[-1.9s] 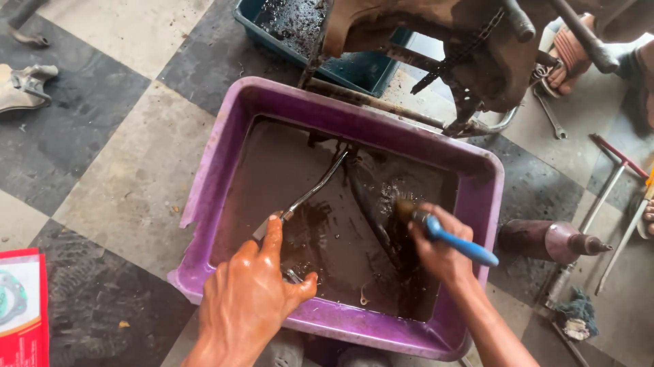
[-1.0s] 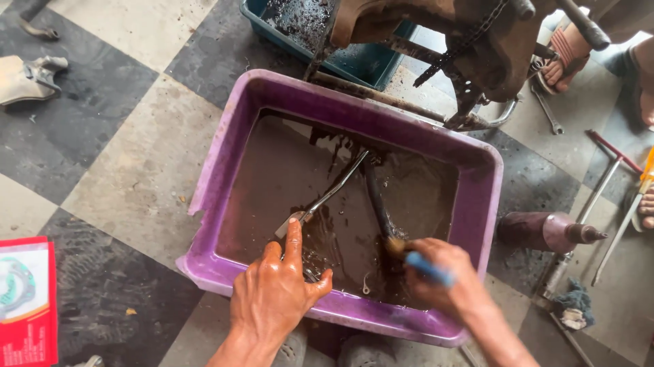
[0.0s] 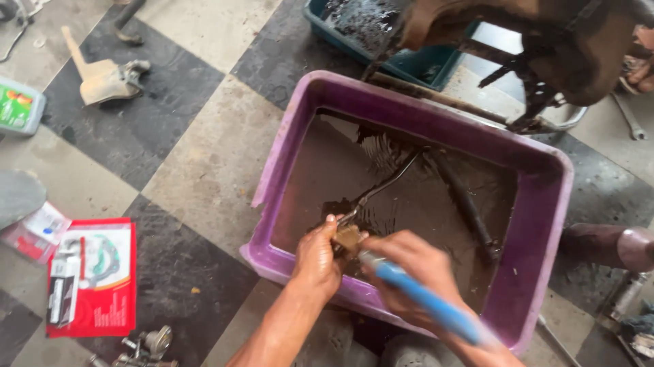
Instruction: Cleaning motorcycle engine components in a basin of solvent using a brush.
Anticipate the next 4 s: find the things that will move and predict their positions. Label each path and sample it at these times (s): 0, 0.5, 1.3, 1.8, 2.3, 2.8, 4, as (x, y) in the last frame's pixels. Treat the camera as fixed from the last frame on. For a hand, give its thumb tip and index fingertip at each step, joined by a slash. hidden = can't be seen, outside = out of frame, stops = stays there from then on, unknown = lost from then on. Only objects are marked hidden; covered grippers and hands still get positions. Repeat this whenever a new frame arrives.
blue-handled paintbrush: (401, 279) (378, 307) (384, 321) (488, 279) (468, 293) stops
bent metal pipe with rubber hose: (404, 168) (408, 166) (420, 170) (418, 172) (421, 167) (427, 167) (422, 172)
left hand: (330, 215)/(345, 217) (326, 223)/(354, 227) (337, 220)/(364, 225) (339, 211)/(345, 238) (359, 219)/(362, 235) (375, 232)/(368, 227) (377, 234)/(378, 243)
right hand: (374, 264)/(374, 241) (351, 292)/(348, 272) (370, 309)/(364, 282) (459, 263)/(470, 246) (451, 279)/(456, 259) stops

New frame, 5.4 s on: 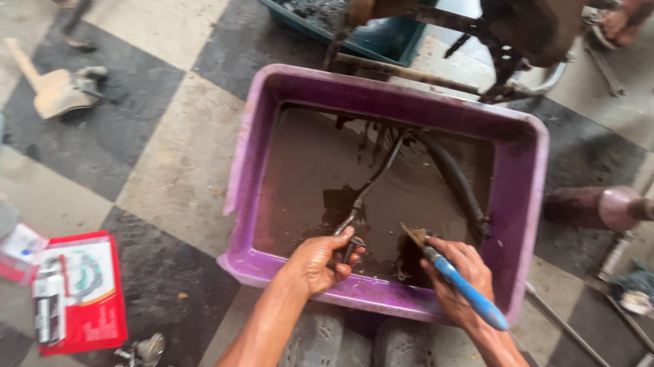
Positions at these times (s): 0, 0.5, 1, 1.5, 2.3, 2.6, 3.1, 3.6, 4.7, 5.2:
blue-handled paintbrush: (452, 275) (450, 277) (449, 274) (454, 275) (473, 267) (454, 259) (451, 258) (454, 251) (439, 258) (439, 258)
bent metal pipe with rubber hose: (391, 158) (406, 168) (404, 167) (427, 160) (444, 159) (430, 152) (369, 144) (363, 151) (402, 168) (394, 213)
left hand: (350, 228)/(354, 242) (344, 228)/(343, 238) (351, 233)/(346, 242) (336, 213)/(344, 232) (345, 216)/(349, 234) (339, 220)/(342, 239) (322, 210)/(329, 231) (338, 218)/(326, 244) (342, 220)/(333, 206) (379, 201)/(369, 165)
right hand: (422, 261)/(428, 240) (422, 260)/(430, 240) (423, 259)/(430, 238) (426, 261)/(432, 238) (406, 261)/(403, 243) (413, 257)/(406, 238) (435, 243)/(435, 218) (448, 237)/(452, 212) (520, 199)/(555, 166) (444, 201)/(449, 172)

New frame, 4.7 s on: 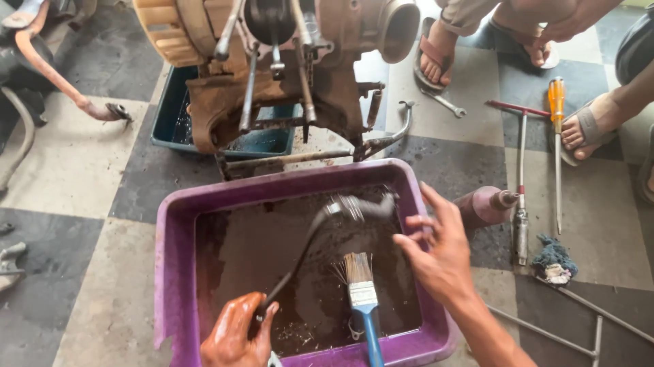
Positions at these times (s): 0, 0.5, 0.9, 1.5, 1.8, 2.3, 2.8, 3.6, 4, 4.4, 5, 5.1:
bent metal pipe with rubber hose: (310, 240) (306, 283) (308, 287) (251, 255) (284, 254) (268, 267) (247, 298) (270, 271) (275, 254) (257, 241) (227, 243) (228, 241)
maroon squeeze bottle with nozzle: (483, 207) (483, 207) (483, 207) (483, 207) (469, 202) (440, 165) (419, 172) (367, 220) (361, 266) (342, 263) (321, 297) (319, 297)
left hand: (272, 305)/(258, 296) (297, 276)/(282, 247) (308, 304)/(312, 277) (241, 260)/(253, 251) (286, 264)/(298, 230) (281, 284)/(293, 238) (258, 327)/(279, 258) (274, 264)/(294, 241) (248, 251)/(295, 229) (229, 253)/(262, 213) (202, 268)/(234, 218) (204, 268)/(236, 218)
right hand: (402, 234)/(414, 200) (337, 260)/(329, 236) (324, 275)/(306, 240) (529, 242)/(489, 247) (490, 197)/(458, 207) (484, 197)/(499, 79) (364, 255)/(373, 146) (328, 300)/(341, 139) (412, 296)/(397, 186) (342, 291)/(367, 209) (321, 321)/(348, 243) (319, 322)/(345, 245)

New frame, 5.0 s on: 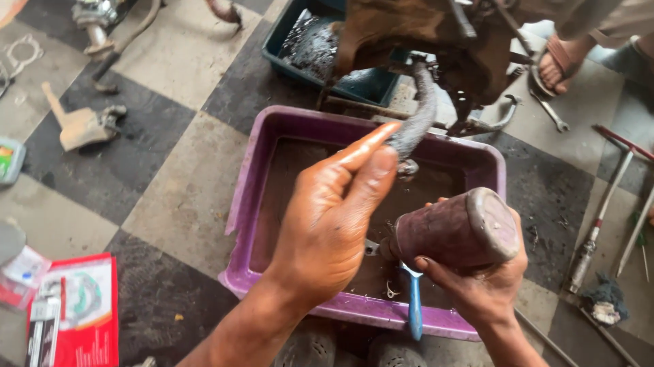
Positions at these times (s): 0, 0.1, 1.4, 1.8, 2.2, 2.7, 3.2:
bent metal pipe with rubber hose: (406, 145) (404, 143) (401, 144) (397, 144) (357, 162) (282, 190) (261, 220)
maroon squeeze bottle with nozzle: (455, 232) (450, 233) (431, 239) (432, 238) (580, 240) (578, 265) (575, 264)
left hand: (390, 155)/(406, 127) (388, 156)/(405, 129) (384, 160)/(401, 126) (374, 161)/(397, 131) (340, 175)/(361, 141) (256, 186)/(293, 177) (239, 187)/(270, 190)
right hand: (415, 263)/(467, 201) (411, 263)/(464, 202) (403, 261)/(445, 206) (412, 261)/(454, 209) (618, 234)/(563, 226) (594, 281)/(545, 277) (416, 345)/(405, 288)

